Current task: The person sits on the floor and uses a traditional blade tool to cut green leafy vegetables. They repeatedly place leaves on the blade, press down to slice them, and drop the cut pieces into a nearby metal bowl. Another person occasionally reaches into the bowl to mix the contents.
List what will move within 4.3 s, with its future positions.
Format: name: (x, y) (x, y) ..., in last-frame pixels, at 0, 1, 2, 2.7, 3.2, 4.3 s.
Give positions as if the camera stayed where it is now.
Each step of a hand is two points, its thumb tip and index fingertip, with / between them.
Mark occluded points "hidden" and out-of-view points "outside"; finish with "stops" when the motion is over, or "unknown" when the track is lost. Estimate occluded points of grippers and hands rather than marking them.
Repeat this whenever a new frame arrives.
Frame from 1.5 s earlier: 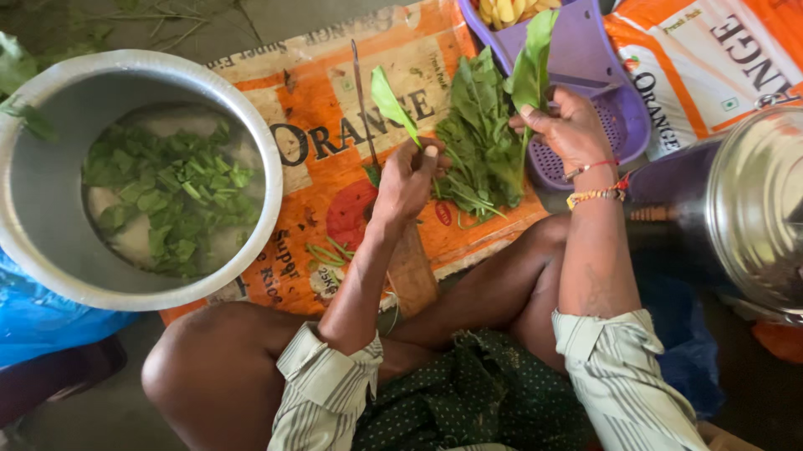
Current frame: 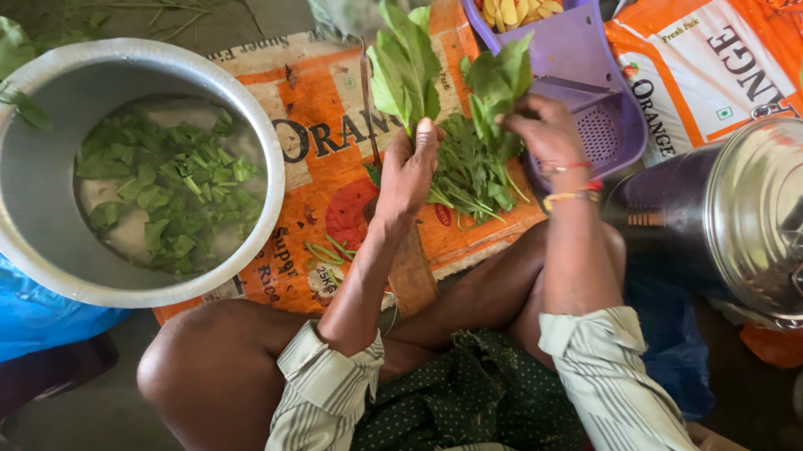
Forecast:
bunch of spinach leaves: (404, 69) (465, 98) (458, 91) (478, 127) (450, 91) (346, 90)
left hand: (429, 121)/(442, 138) (486, 172)/(469, 162) (480, 159)/(458, 157) (433, 176)/(429, 178) (442, 150)/(420, 136) (390, 104)/(378, 97)
right hand: (501, 121)/(501, 114) (494, 106)/(495, 105) (464, 184)/(465, 175) (524, 178)/(524, 172) (505, 217)/(509, 186) (437, 235)/(428, 232)

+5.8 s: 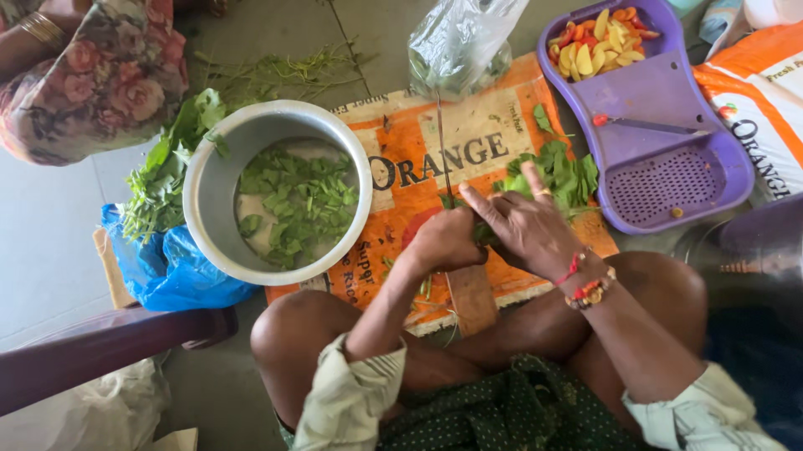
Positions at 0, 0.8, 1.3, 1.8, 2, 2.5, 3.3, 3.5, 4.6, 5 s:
bunch of spinach leaves: (487, 219) (451, 154) (481, 156) (462, 184) (452, 180) (454, 182) (451, 153) (463, 170) (448, 166) (446, 162)
left hand: (484, 251)/(476, 233) (429, 163)/(423, 157) (421, 202)/(416, 205) (437, 195)/(432, 168) (455, 188)/(442, 153) (459, 186)/(457, 164) (429, 162)/(430, 146) (431, 173)/(431, 168) (434, 166)/(429, 155) (431, 163)/(429, 158)
right hand: (498, 219)/(465, 186) (472, 159)/(452, 148) (485, 157)/(465, 153) (479, 183)/(460, 169) (471, 177)/(459, 157) (473, 185)/(443, 139) (469, 150)/(458, 142) (471, 158)/(465, 154) (462, 169)/(450, 147) (464, 160)/(451, 151)

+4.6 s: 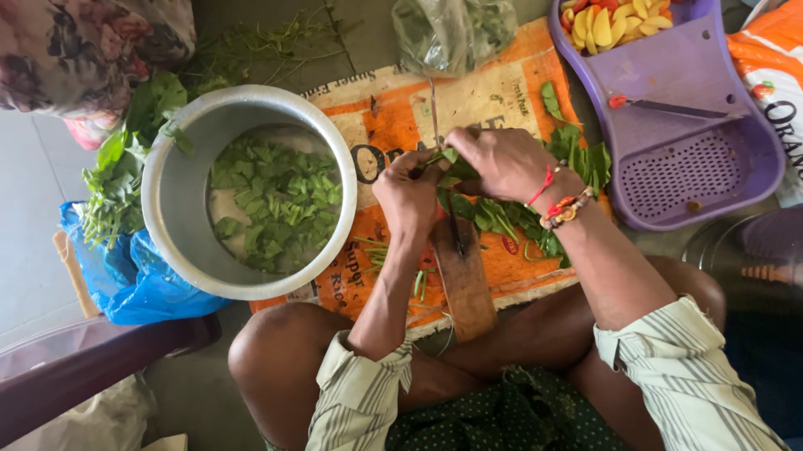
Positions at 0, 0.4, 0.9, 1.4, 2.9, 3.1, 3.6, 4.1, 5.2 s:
bunch of spinach leaves: (457, 163) (454, 157) (458, 185) (494, 173) (450, 166) (450, 165) (454, 159) (496, 170) (471, 150)
left hand: (440, 164)/(435, 150) (437, 159)/(435, 152) (433, 185)/(434, 180) (272, 203)/(265, 186) (449, 171)/(432, 152) (460, 179)/(432, 144) (436, 160)/(431, 159) (307, 171)/(315, 166) (444, 158)/(438, 143)
right hand: (473, 165)/(458, 140) (475, 154)/(460, 144) (476, 171)/(478, 174) (505, 175)/(502, 152) (484, 162)/(454, 148) (487, 164)/(457, 148) (480, 166)/(457, 155) (510, 177)/(491, 148) (458, 152)/(460, 140)

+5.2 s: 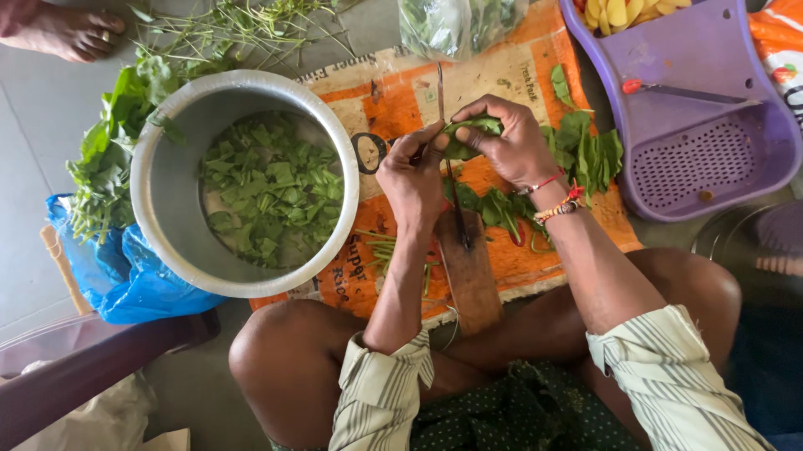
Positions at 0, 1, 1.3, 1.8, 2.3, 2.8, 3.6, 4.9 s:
bunch of spinach leaves: (469, 133) (469, 155) (471, 144) (456, 139) (490, 136) (467, 149) (448, 143) hidden
left hand: (442, 141)/(436, 125) (382, 172)/(374, 143) (456, 156)/(449, 133) (437, 145)/(435, 133) (315, 173)/(284, 146) (449, 161)/(448, 136) (438, 148)/(436, 137) (345, 191)/(333, 179)
right hand: (456, 135)/(458, 122) (480, 146)/(464, 137) (463, 149)/(468, 131) (455, 143)/(459, 132) (487, 131)/(487, 121) (458, 150)/(454, 134) (452, 145)/(452, 135) (561, 171)/(563, 152)

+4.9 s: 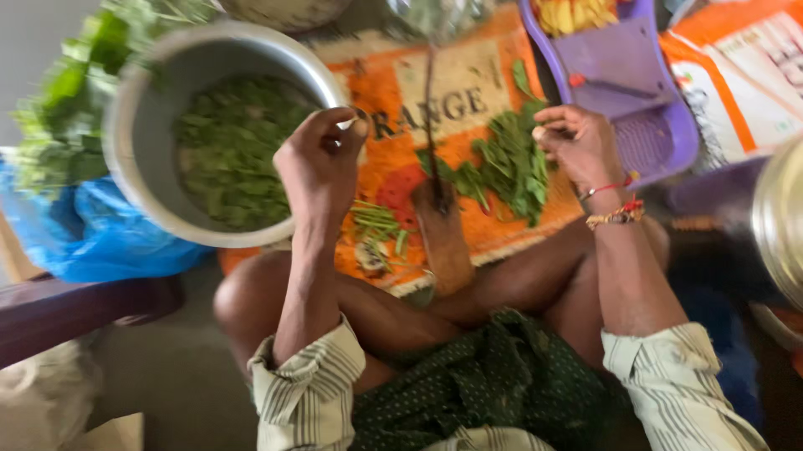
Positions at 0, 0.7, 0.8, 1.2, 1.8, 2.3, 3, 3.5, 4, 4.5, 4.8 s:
small bunch of spinach leaves: hidden (574, 157) (584, 152) (572, 153) (515, 159) (501, 162) (491, 154) (533, 138) (530, 147) (522, 146) (524, 149)
left hand: (360, 125)/(349, 113) (513, 211)/(512, 200) (513, 210)/(513, 201) (529, 202)/(521, 158) (504, 157)/(519, 146) (458, 132)/(526, 134) (469, 138)/(511, 130) (498, 152)/(518, 137) (508, 152)/(512, 132) (513, 165)/(510, 138) (519, 169)/(515, 140)
right hand: (536, 136)/(537, 121) (573, 180)/(579, 166) (590, 172)/(595, 163) (578, 178)/(579, 167) (581, 187)/(597, 189) (603, 165)/(601, 148) (509, 195)/(518, 163) (550, 153)/(547, 142) (543, 165)/(542, 155) (544, 163)/(541, 159) (536, 161)/(532, 157)

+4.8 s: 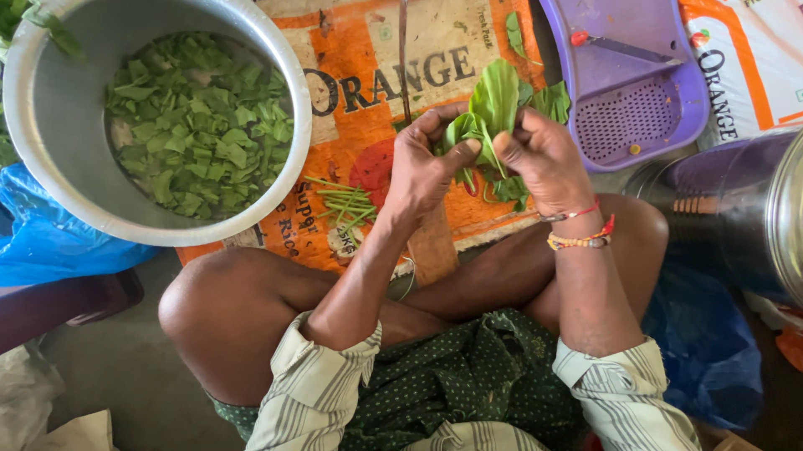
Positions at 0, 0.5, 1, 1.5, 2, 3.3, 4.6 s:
small bunch of spinach leaves: (483, 119) (479, 118) (436, 130) (436, 127) (447, 130) (435, 111) (440, 107)
left hand: (478, 143)/(473, 107) (458, 127)/(455, 92) (441, 123)/(451, 115) (437, 120)/(448, 119) (448, 126)/(458, 118) (454, 114)/(459, 121) (449, 104)/(460, 104)
right hand: (497, 135)/(492, 128) (511, 126)/(502, 118) (476, 170)/(477, 146) (555, 117)/(568, 102) (585, 104)/(592, 83) (516, 119)/(537, 108) (508, 135)/(502, 129)

